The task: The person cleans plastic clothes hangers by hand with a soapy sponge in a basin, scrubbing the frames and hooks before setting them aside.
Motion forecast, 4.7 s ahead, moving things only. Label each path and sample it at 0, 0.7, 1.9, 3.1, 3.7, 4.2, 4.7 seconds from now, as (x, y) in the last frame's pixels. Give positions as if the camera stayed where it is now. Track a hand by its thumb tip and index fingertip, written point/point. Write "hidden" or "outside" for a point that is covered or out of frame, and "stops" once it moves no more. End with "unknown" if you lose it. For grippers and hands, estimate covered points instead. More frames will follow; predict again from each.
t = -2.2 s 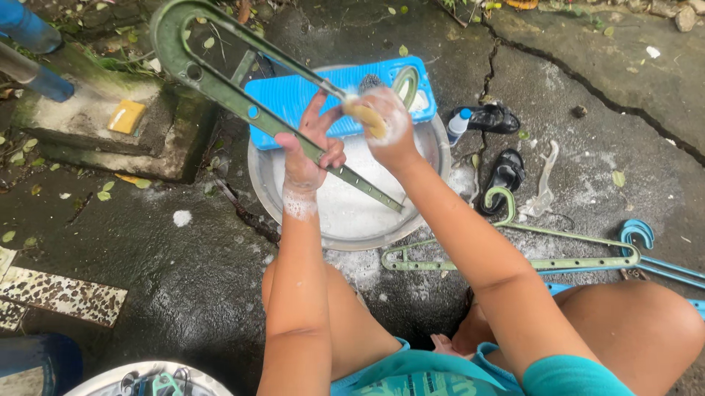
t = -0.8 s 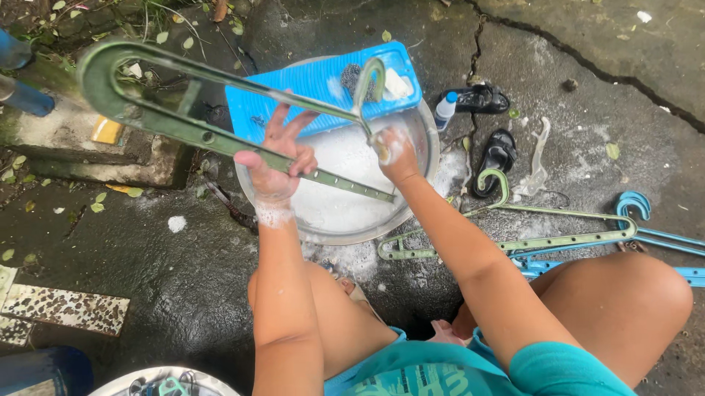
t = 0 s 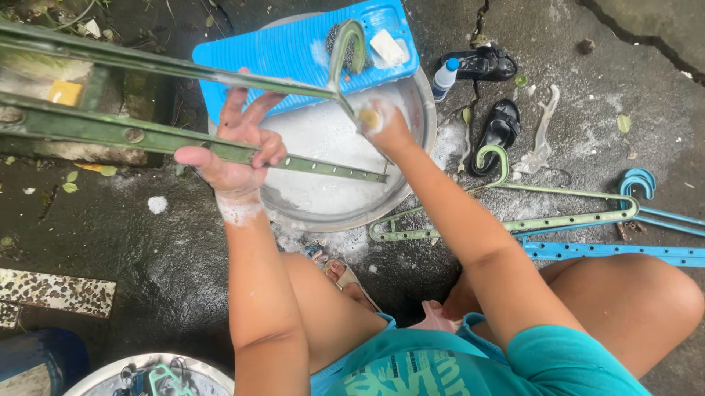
green plastic clothes hanger: (237, 147) (198, 153) (215, 124) (233, 126) (218, 135) (220, 125) (220, 131)
soapy yellow sponge: (370, 118) hidden (357, 105) (400, 152) (342, 152) (289, 151) (307, 160)
left hand: (171, 161)/(246, 73) (117, 179)/(164, 88) (152, 138)/(194, 50) (179, 124)/(219, 61) (169, 130)/(176, 91) (178, 122)/(210, 91) (178, 132)/(217, 111)
right hand: (361, 122)/(364, 114) (387, 159)/(392, 150) (341, 100)/(344, 86) (384, 129)/(382, 119) (320, 208)/(313, 202) (297, 152)/(299, 145) (325, 154)/(323, 148)

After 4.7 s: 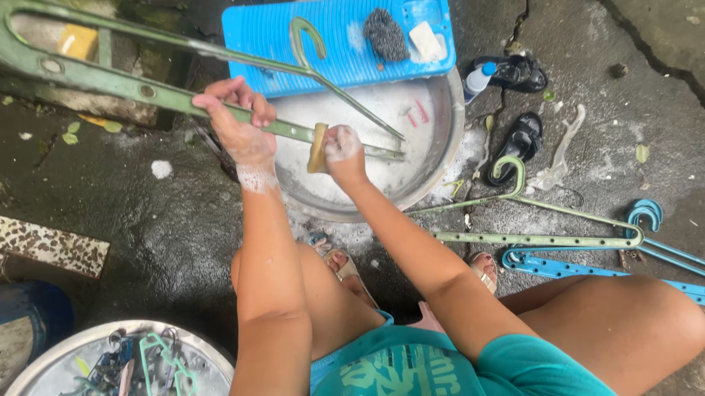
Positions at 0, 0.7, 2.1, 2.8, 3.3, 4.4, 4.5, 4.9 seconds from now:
green plastic clothes hanger: (237, 110) (261, 115) (269, 111) (290, 112) (309, 120) (403, 167) (399, 164) (398, 166)
soapy yellow sponge: (318, 148) (395, 169) (360, 111) (334, 130) (469, 77) (436, 123) (417, 123) (423, 123)
left hand: (193, 106)/(236, 88) (207, 109)/(255, 90) (263, 95)/(266, 77) (211, 113)/(222, 14) (153, 46)/outside (399, 125)/(393, 118) (403, 125)/(396, 117) (410, 128)/(400, 117)
right hand: (337, 144)/(336, 137) (385, 143)/(387, 142) (357, 124)/(359, 108) (329, 131)/(322, 123) (441, 88)/(462, 59) (407, 139)/(434, 114) (403, 136)/(420, 113) (419, 93)/(415, 75)

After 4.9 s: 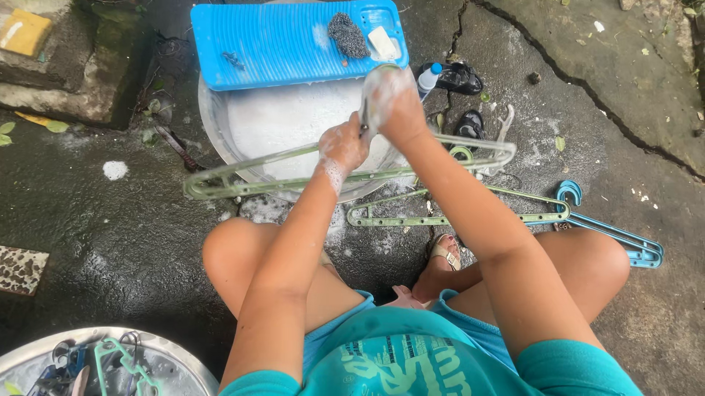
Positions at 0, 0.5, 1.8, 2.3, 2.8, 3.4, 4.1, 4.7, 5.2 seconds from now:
green plastic clothes hanger: (358, 168) (367, 153) (378, 179) (373, 182) (370, 176) (383, 148) (374, 151) (379, 149) (373, 139)
soapy yellow sponge: (381, 126) (387, 126) (422, 141) (412, 143) (565, 136) (476, 141) (564, 147) (541, 130) (539, 146)
left hand: (368, 134)/(358, 125) (363, 124)/(356, 114) (374, 135)/(365, 126) (370, 136)/(361, 128) (361, 133)/(350, 125) (387, 144)/(382, 132) (374, 130)/(362, 118) (374, 136)/(364, 130) (366, 118)/(354, 109)
right hand: (375, 102)/(372, 86) (387, 129)/(385, 118) (413, 147)/(422, 131) (415, 145)/(408, 130) (564, 122)/(564, 118) (467, 129)/(462, 139) (576, 139)/(583, 125) (542, 121)/(542, 114) (558, 142)/(546, 133)

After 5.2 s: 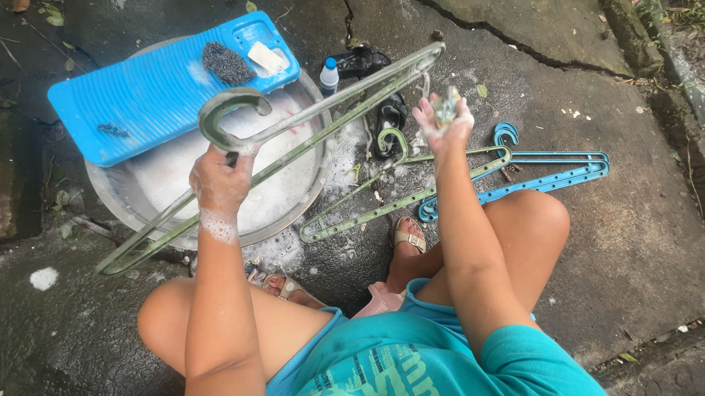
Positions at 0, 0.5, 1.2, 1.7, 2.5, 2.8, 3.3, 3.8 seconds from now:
green plastic clothes hanger: (275, 163) (294, 171) (281, 168) (295, 179) (342, 149) (420, 82) (382, 70) (410, 82)
soapy yellow sponge: (446, 108) (451, 79) (451, 107) (468, 52) (357, 150) (435, 90) (323, 142) (390, 107)
left hand: (258, 145)/(244, 140) (281, 160)/(271, 154) (265, 150)/(254, 146) (265, 154)/(262, 147) (304, 153)/(305, 143) (299, 176)/(297, 177) (308, 160)/(302, 148) (319, 164)/(314, 159)
right hand: (461, 98)/(447, 93) (444, 65)/(445, 54) (472, 99)/(452, 92) (462, 33)/(473, 19) (355, 132)/(365, 127) (428, 67)/(424, 64) (328, 139)/(323, 125) (383, 95)/(394, 74)

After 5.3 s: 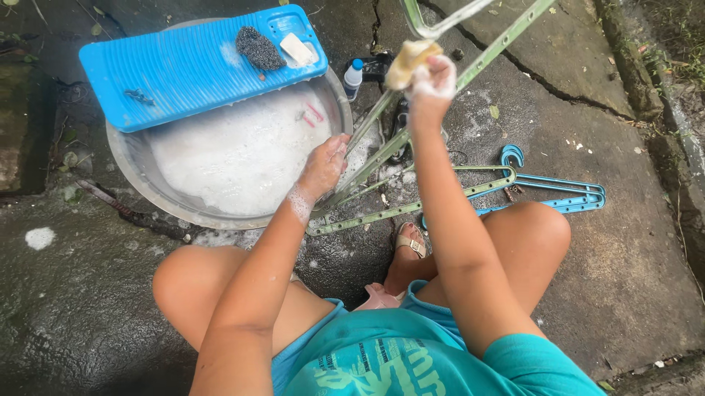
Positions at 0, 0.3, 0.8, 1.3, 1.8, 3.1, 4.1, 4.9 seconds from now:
green plastic clothes hanger: (452, 86) (449, 79) (464, 68) (450, 78) (388, 53) (149, 122) (164, 112) (161, 105)
soapy yellow sponge: (410, 63) (398, 107) (476, 66) (435, 90) (414, 119) hidden (294, 120) (260, 107)
left hand: (344, 148)/(351, 137) (347, 148)/(355, 142) (357, 156)/(362, 148) (355, 151)/(351, 155) (357, 130)/(362, 136) (193, 139)/(176, 116) (187, 133)/(210, 139) (193, 132)/(215, 141)
right hand: (416, 70)/(428, 55) (405, 93)/(411, 89) (464, 47)/(463, 46) (439, 75)/(424, 85) (404, 108)/(401, 105) (283, 202)/(281, 190) (284, 118)/(289, 111) (252, 112)/(256, 101)

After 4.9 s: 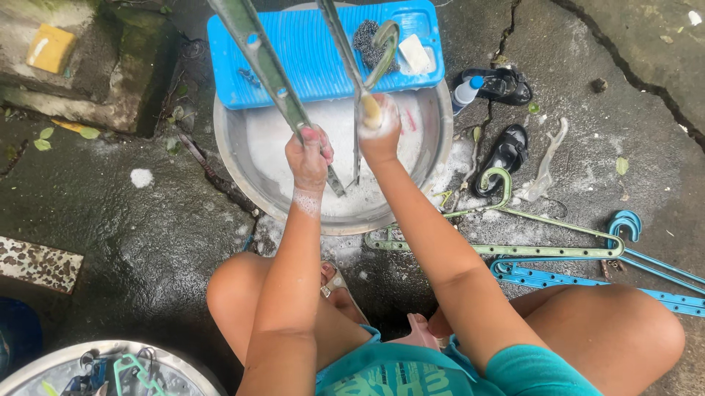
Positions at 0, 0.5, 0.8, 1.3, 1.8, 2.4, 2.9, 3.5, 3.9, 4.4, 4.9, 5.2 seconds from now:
green plastic clothes hanger: (284, 99) (251, 116) (248, 112) (264, 104) (318, 106) (240, 195) (249, 193) (228, 210) (225, 192) (233, 191) (236, 187) (247, 191)
soapy yellow sponge: (371, 112) (356, 166) (349, 192) (365, 133) (388, 110) (383, 101) (386, 93) (397, 169) (379, 146) (373, 88) (369, 128) (399, 64)
left hand: (305, 132)/(321, 141) (270, 132)/(291, 139) (264, 130)/(286, 137) (290, 138)/(308, 146) (350, 166)/(359, 108) (329, 117)/(336, 123) (367, 137)/(366, 139) (347, 130)/(345, 137) (342, 121)/(346, 112) (347, 128)/(347, 121) (349, 128)/(350, 123) (363, 129)/(360, 128)
right hand: (361, 115)/(369, 105) (388, 162)/(388, 155) (347, 192)/(343, 192) (360, 128)/(362, 122) (384, 99)/(379, 98) (367, 101)/(376, 93) (375, 95)/(374, 86) (387, 169)/(387, 155) (378, 139)/(376, 128) (372, 111)/(377, 102) (373, 123)/(374, 117) (400, 82)/(396, 72)

